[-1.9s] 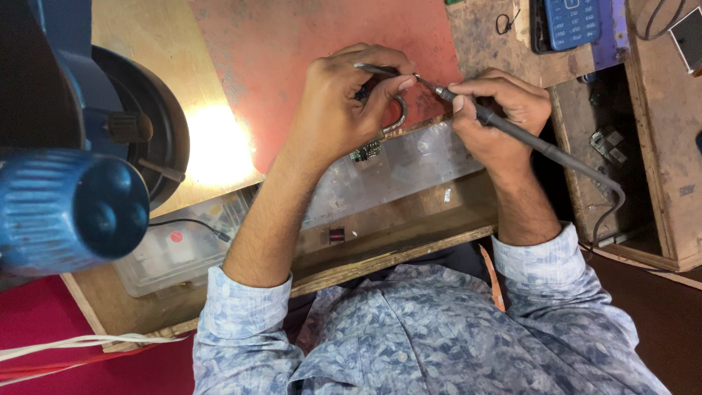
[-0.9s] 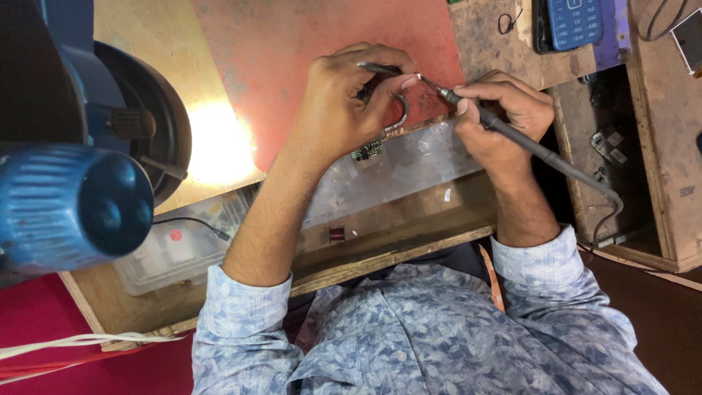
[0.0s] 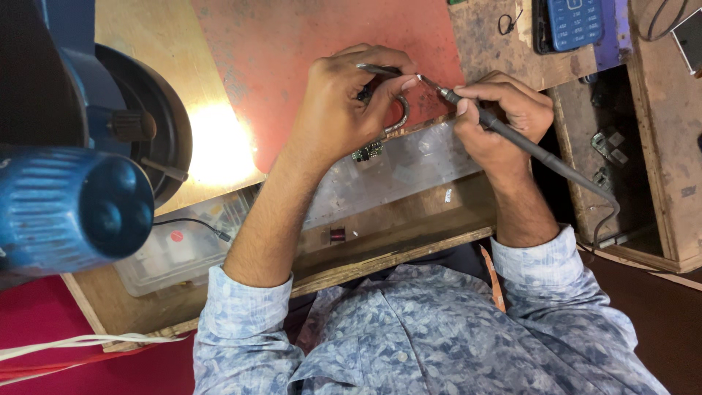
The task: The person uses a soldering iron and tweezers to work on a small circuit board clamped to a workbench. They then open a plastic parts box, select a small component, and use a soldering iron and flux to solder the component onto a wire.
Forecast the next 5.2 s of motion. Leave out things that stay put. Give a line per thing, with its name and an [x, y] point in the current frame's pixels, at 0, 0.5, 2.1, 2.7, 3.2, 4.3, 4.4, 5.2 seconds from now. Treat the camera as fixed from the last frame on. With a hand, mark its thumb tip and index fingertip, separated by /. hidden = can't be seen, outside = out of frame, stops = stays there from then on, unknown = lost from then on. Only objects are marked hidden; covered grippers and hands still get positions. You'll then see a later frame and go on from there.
grey soldering iron: [517, 138] [517, 139] [541, 46] [545, 99] [545, 97] [508, 40] [509, 51] [520, 130]
white flux syringe with green plunger: hidden hidden hidden [482, 74] [482, 74] hidden hidden [505, 10]
right hand: [460, 96]/[463, 88] [459, 95]/[462, 87] outside [548, 52]/[541, 39] [549, 53]/[540, 41] outside unknown

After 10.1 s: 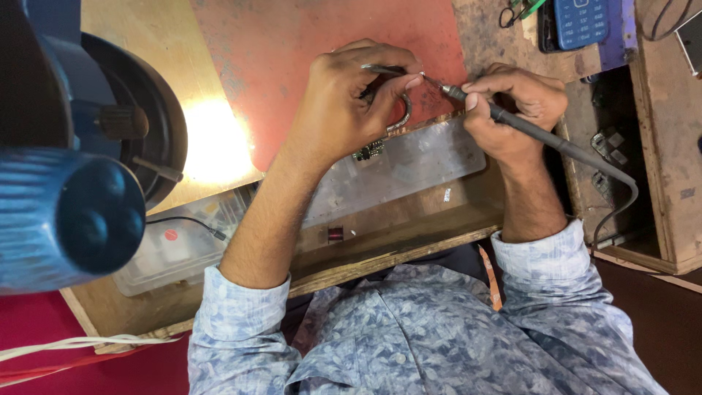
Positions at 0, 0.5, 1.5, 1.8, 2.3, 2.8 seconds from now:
grey soldering iron: [528, 128] [525, 127] [523, 128] [521, 132] stops

